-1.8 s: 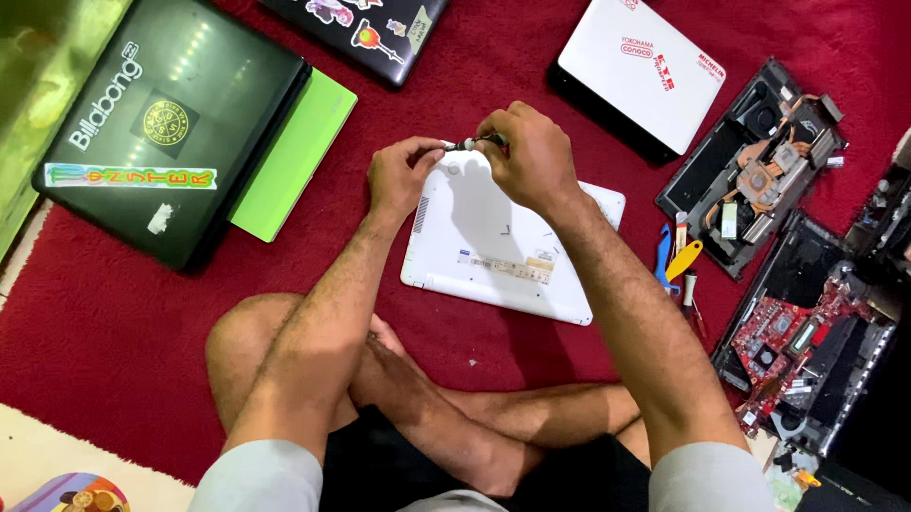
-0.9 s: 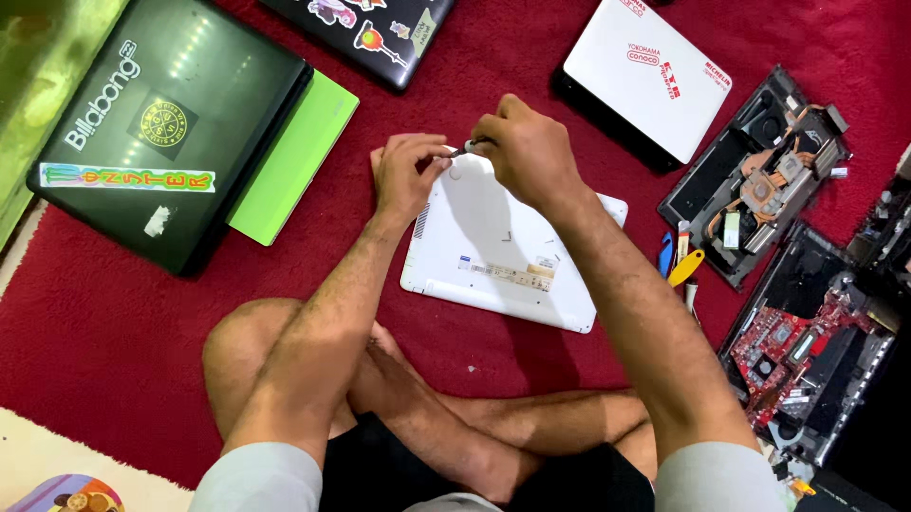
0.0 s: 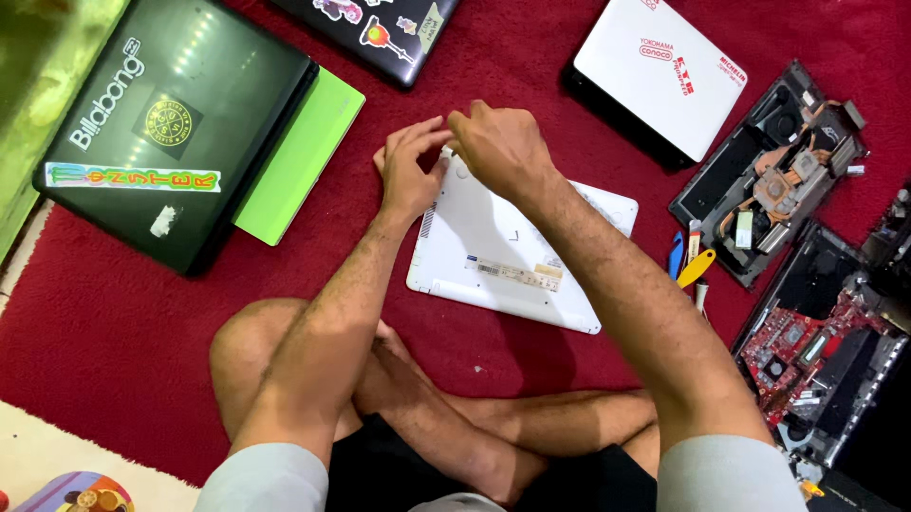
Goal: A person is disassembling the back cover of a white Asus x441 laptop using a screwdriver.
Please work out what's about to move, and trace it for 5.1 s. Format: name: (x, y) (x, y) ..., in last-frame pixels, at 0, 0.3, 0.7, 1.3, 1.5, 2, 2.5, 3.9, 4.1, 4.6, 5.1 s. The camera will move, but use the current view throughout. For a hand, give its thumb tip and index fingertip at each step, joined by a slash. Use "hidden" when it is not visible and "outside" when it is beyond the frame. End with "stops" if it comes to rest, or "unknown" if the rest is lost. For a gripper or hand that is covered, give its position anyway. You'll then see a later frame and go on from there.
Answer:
small black and silver screwdriver: (450, 148) hidden hidden hidden hidden (442, 148) (547, 162) (654, 273) (662, 254) (648, 244) hidden
left hand: (446, 162)/(454, 133) (457, 146)/(455, 136) (455, 149)/(453, 140) (509, 226)/(522, 228) (508, 230)/(518, 232) (505, 209)/(491, 228) (509, 190)/(511, 180) (599, 256)/(602, 248) (615, 246)/(620, 241) (584, 239)/(601, 236) (604, 250)/(616, 226)
right hand: (444, 142)/(465, 129) (458, 145)/(444, 111) (448, 127)/(459, 120) (437, 132)/(455, 126) (444, 124)/(457, 125) (460, 142)/(448, 136) (545, 165)/(551, 149) (671, 279)/(676, 270) (680, 268)/(686, 258) (662, 244)/(664, 249) (661, 244)/(659, 242)

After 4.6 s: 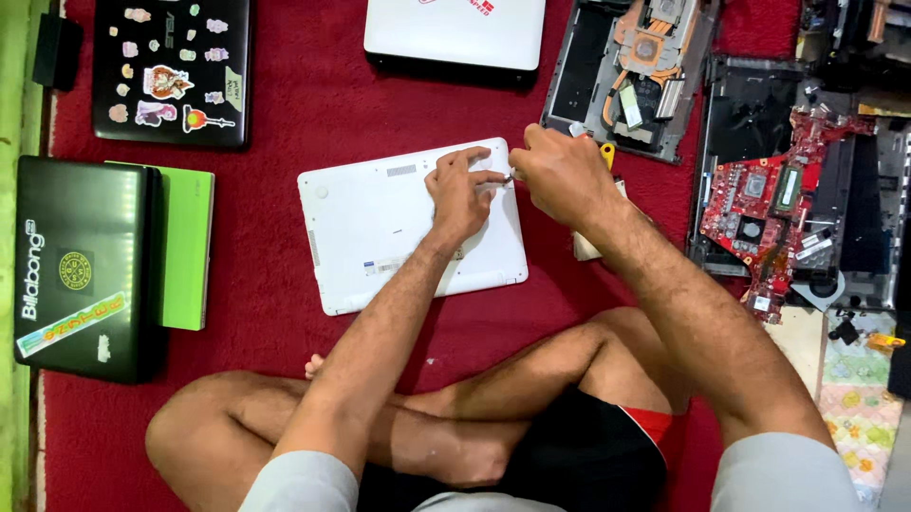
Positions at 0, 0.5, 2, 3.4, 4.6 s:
small black and silver screwdriver: (512, 175) hidden (510, 177) (506, 183) (520, 139)
left hand: (489, 195)/(502, 185) (503, 198)/(501, 170) (390, 209)/(402, 197) (417, 176)/(419, 177) (483, 157)/(484, 151)
right hand: (527, 168)/(529, 173) (517, 170)/(511, 170) (519, 171)/(516, 155) (509, 162)/(517, 163) (527, 138)/(524, 126)

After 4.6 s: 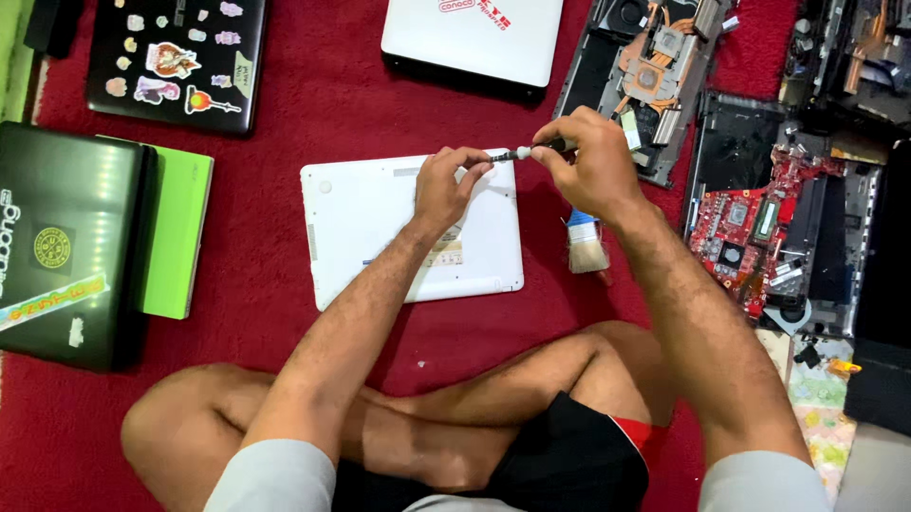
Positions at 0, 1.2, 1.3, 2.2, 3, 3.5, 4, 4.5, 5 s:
small black and silver screwdriver: (528, 151) (512, 144) (509, 147) hidden (513, 147) stops
left hand: (489, 165)/(490, 160) (494, 161)/(504, 153) (495, 163)/(506, 157) (519, 146)/(507, 134) (471, 154)/(481, 138) (450, 212)/(447, 211) (434, 153)/(428, 136) (414, 154)/(419, 151) (435, 160)/(438, 157)
right hand: (536, 151)/(535, 138) (535, 130)/(530, 136) (526, 140)/(524, 138) (500, 128)/(519, 129) (536, 142)/(517, 128) (502, 128)/(525, 137) (507, 140)/(512, 123) (521, 140)/(497, 80) (519, 145)/(494, 102)

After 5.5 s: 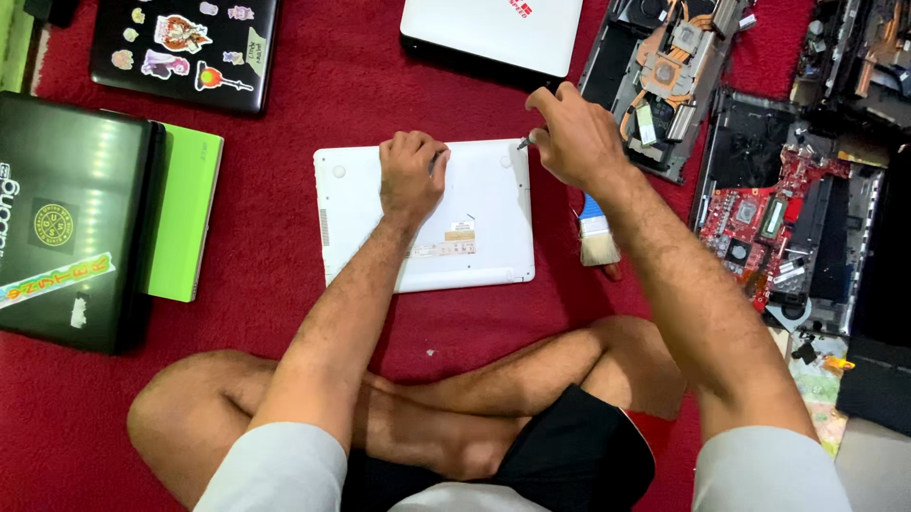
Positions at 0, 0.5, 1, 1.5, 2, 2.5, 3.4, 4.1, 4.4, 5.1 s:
small black and silver screwdriver: (527, 141) (526, 141) (523, 142) (526, 139) (529, 135) (525, 141) (521, 138) (502, 136) (462, 143) (443, 147)
right hand: (534, 131)/(532, 104) (519, 121)/(540, 115) (518, 119)/(527, 117) (528, 138)/(508, 84) (536, 136)/(530, 113) (534, 130)/(540, 123) (523, 130)/(521, 113) (522, 136)/(515, 130) (472, 143)/(470, 136) (462, 141)/(448, 138)

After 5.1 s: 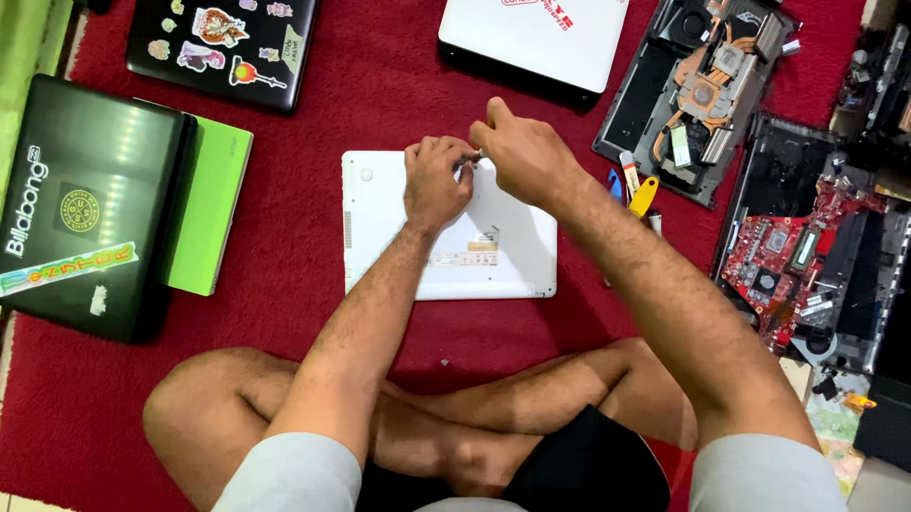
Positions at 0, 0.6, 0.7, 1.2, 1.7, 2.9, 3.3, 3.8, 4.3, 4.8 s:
left hand: (470, 166)/(477, 161) (487, 156)/(475, 149) (477, 155)/(475, 150) (489, 158)/(477, 138) (492, 157)/(465, 111) (417, 154)/(419, 148) (427, 159)/(428, 156) stops
right hand: (498, 150)/(485, 147) (466, 133)/(475, 122) (488, 147)/(471, 125) (482, 152)/(475, 126) (480, 128)/(476, 114) (490, 150)/(458, 113) (496, 140)/(472, 109) (476, 130)/(479, 131) (484, 142)/(477, 127) (487, 150)/(482, 137)

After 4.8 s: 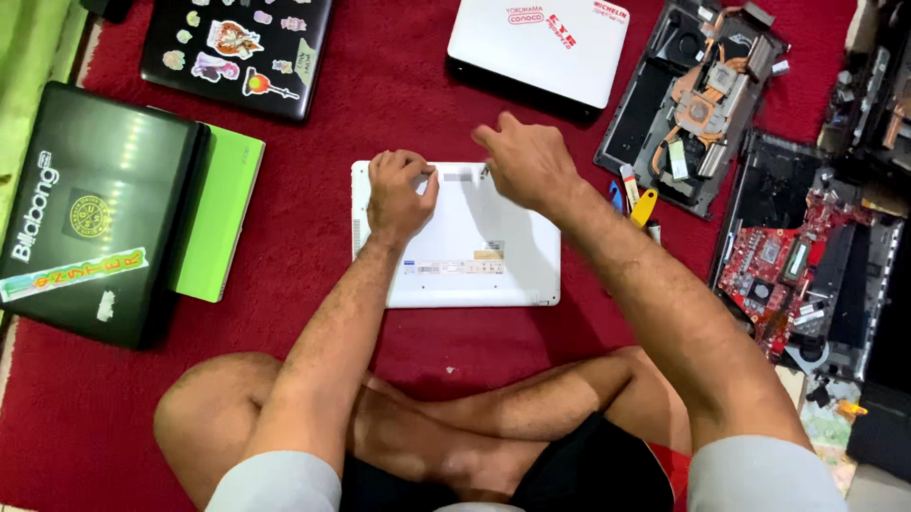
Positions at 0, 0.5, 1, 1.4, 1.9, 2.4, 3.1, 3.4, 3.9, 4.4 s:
small black and silver screwdriver: (485, 169) (490, 164) (484, 166) (483, 170) (448, 157) (434, 169) hidden hidden hidden hidden
left hand: (434, 170)/(432, 171) (436, 169)/(434, 154) (430, 168)/(433, 157) (432, 169)/(434, 156) (430, 173)/(438, 154) (453, 175)/(423, 144) (437, 166)/(433, 160) (439, 162)/(430, 162) (440, 201)/(411, 144) (450, 209)/(416, 163)
right hand: (494, 160)/(490, 148) (503, 162)/(472, 125) (490, 159)/(475, 137) (496, 162)/(488, 150) (456, 156)/(456, 148) (432, 149)/(426, 135) (440, 155)/(428, 138) (437, 148)/(429, 139) (428, 152)/(423, 142) (437, 162)/(429, 145)

